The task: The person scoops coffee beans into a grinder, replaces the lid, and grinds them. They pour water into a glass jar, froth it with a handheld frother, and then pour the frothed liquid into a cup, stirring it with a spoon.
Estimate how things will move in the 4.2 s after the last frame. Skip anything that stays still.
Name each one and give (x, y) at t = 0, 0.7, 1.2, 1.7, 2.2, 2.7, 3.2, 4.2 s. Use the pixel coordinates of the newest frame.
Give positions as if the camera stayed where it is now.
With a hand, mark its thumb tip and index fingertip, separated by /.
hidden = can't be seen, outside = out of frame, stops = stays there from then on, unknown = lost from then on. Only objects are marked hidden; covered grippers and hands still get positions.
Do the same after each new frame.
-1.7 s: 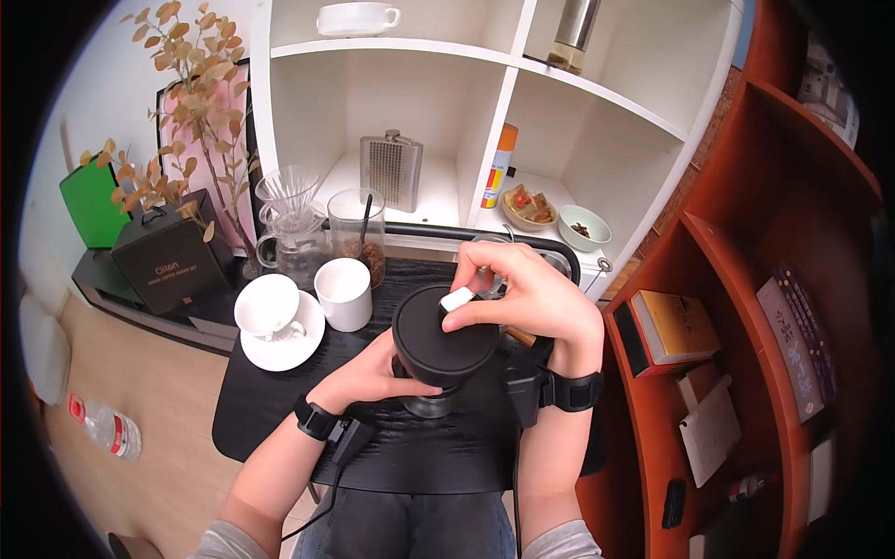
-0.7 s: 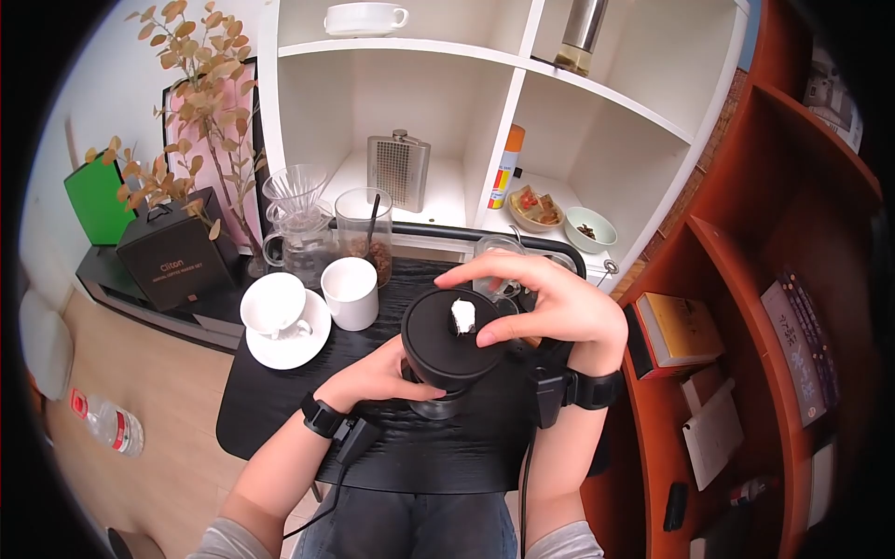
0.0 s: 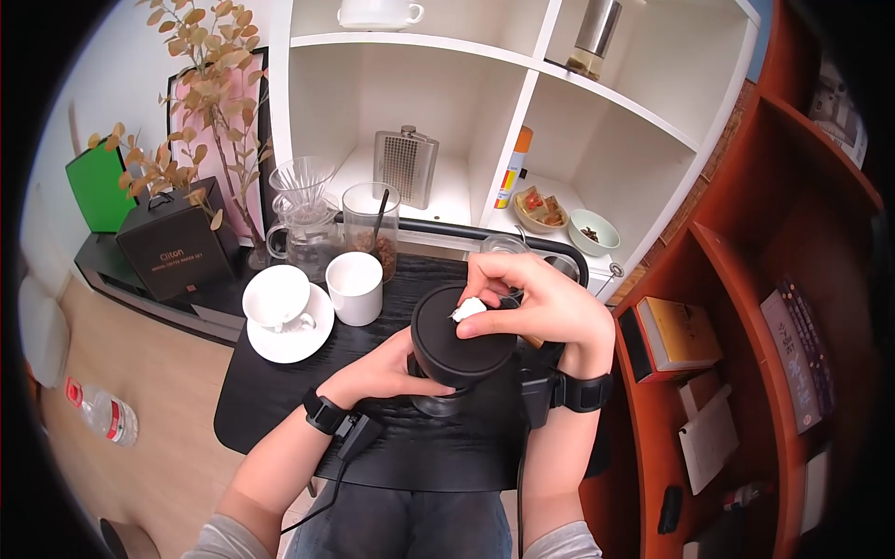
left hand: (449, 395)/(463, 329) (451, 395)/(461, 326) (417, 318)/(423, 306) (424, 331)/(423, 323) (421, 331)/(427, 326) (424, 340)/(438, 312) (444, 391)/(451, 317) (442, 395)/(455, 324)
right hand: (462, 333)/(476, 311) (451, 272)/(486, 297) (485, 311)/(489, 274) (470, 324)/(457, 288) (464, 320)/(457, 286) (473, 318)/(448, 285) (464, 319)/(481, 295) (487, 343)/(455, 292)

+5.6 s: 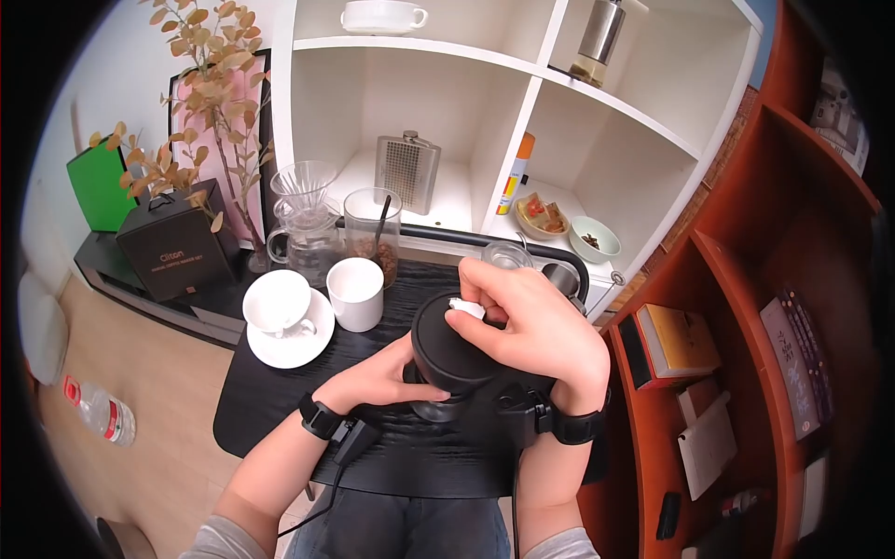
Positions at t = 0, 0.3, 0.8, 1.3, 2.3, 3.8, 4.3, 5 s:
right hand: (456, 314)/(475, 301) (458, 302)/(459, 264) (467, 296)/(477, 271) (476, 334)/(456, 295) (446, 313)/(499, 312) (451, 293)/(490, 299) (462, 273)/(460, 271) (478, 328)/(463, 294)

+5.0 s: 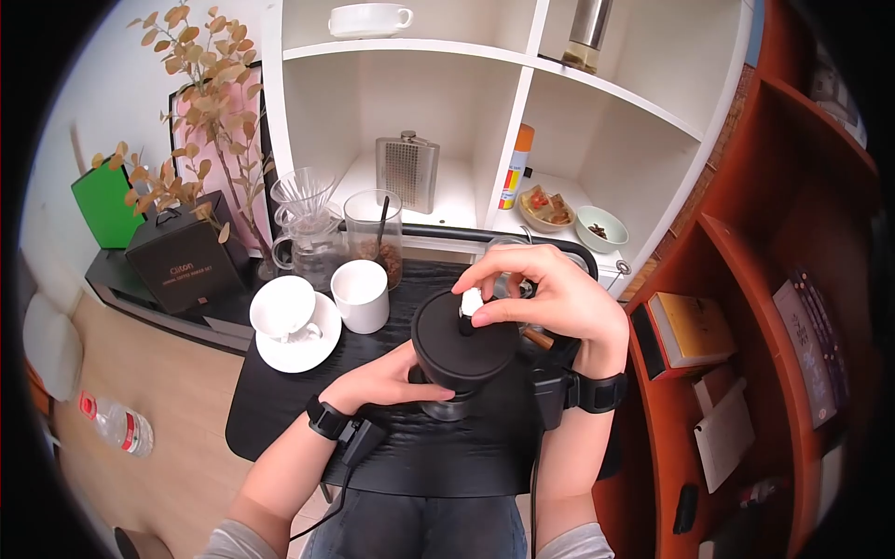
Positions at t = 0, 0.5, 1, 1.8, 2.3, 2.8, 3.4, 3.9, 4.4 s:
black manual coffee grinder: (459, 355) (459, 354) (453, 356) (455, 358) (459, 355) (455, 358) (436, 354) (430, 334) (455, 347)
left hand: (448, 398)/(463, 338) (451, 400)/(461, 331) (452, 401)/(460, 335) (447, 399)/(462, 340) (448, 401)/(460, 344) (446, 403)/(459, 338) (448, 396)/(453, 340) (443, 381)/(433, 301) (557, 475)/(568, 462)
right hand: (475, 324)/(458, 290) (458, 328)/(502, 302) (449, 298)/(507, 311) (492, 352)/(450, 299) (487, 344)/(457, 311) (456, 342)/(498, 312) (452, 284)/(480, 299) (443, 285)/(473, 301) (436, 291)/(433, 283)

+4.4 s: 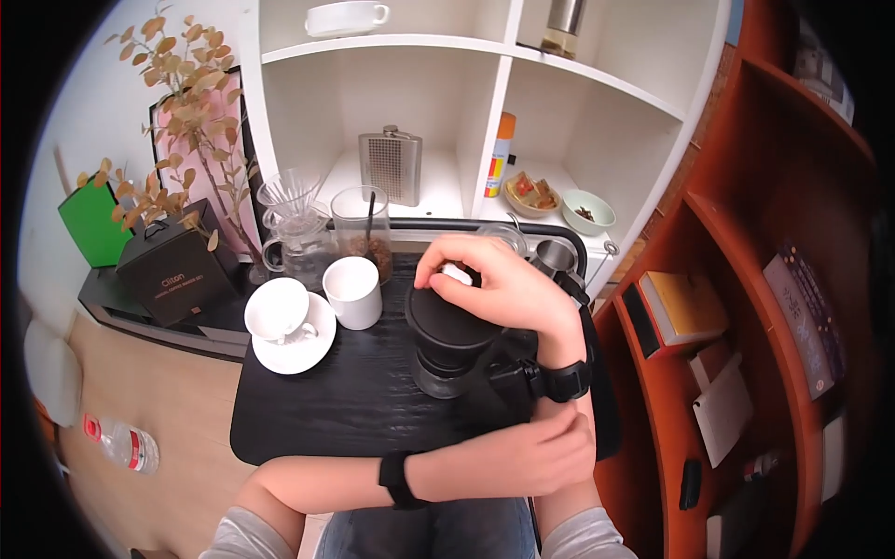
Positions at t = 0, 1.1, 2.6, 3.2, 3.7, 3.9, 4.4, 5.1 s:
black manual coffee grinder: (450, 335) (429, 335) (429, 336) (430, 336) (418, 336) (415, 338) stops
left hand: (560, 456)/(570, 443) (541, 471)/(543, 461) (546, 471)/(547, 460) (543, 470)/(544, 460) (551, 468)/(554, 458) (548, 471)/(552, 461) (543, 475)/(545, 466) (538, 477)/(537, 464)
right hand: (428, 282)/(425, 274) (451, 277)/(433, 265) (440, 296)/(452, 268) (447, 285)/(439, 260) (429, 294)/(437, 279) (424, 295)/(434, 278) (416, 292)/(426, 280) (424, 292)/(431, 275)

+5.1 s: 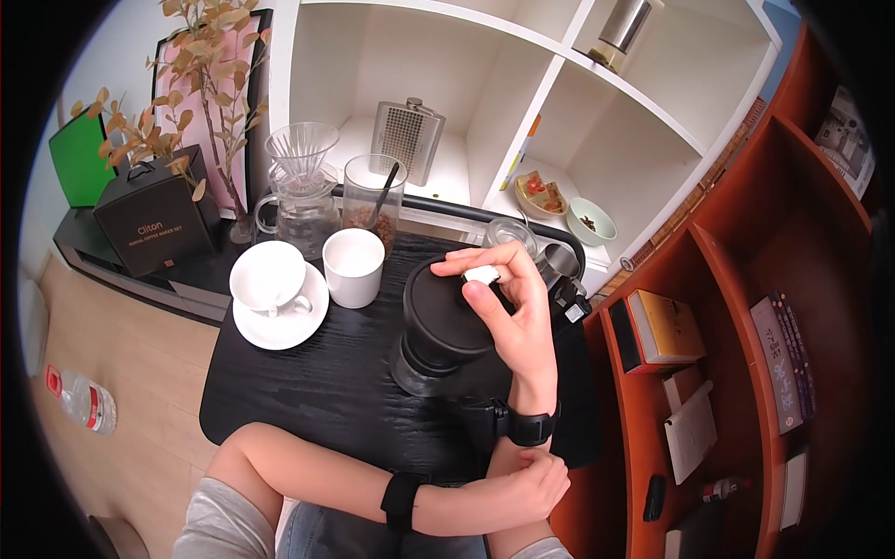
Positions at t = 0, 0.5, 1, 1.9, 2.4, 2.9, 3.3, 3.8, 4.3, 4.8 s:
left hand: (536, 481)/(537, 467) (537, 483)/(541, 468) (539, 482)/(538, 466) (537, 483)/(541, 464) (541, 482)/(541, 473) (536, 487)/(541, 474) (537, 487)/(537, 474) (530, 490)/(539, 470) (526, 493)/(528, 474) (532, 508)/(535, 483)
right hand: (462, 283)/(471, 266) (448, 283)/(480, 276) (452, 278)/(475, 271) (445, 277)/(461, 263) (446, 276)/(460, 264) (446, 283)/(445, 261) stops

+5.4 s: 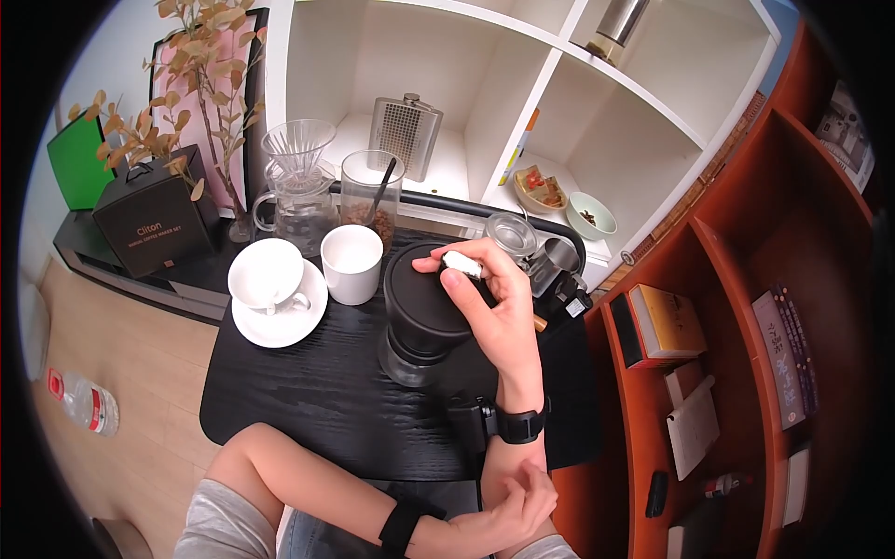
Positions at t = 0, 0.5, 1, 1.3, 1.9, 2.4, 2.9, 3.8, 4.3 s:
left hand: (531, 494)/(536, 468) (532, 483)/(540, 459) (537, 477)/(545, 457) (532, 479)/(535, 465) (526, 500)/(533, 479) (519, 490)/(547, 461) (526, 478)/(548, 449) (539, 484)/(547, 455) (531, 482)/(546, 456)
right hand: (440, 275)/(439, 259) (441, 275)/(439, 259) (440, 275)/(439, 258) (431, 274)/(430, 255) (443, 276)/(434, 251) (477, 279)/(445, 251) (489, 286)/(446, 254) (485, 278)/(447, 258) (469, 284)/(447, 258)

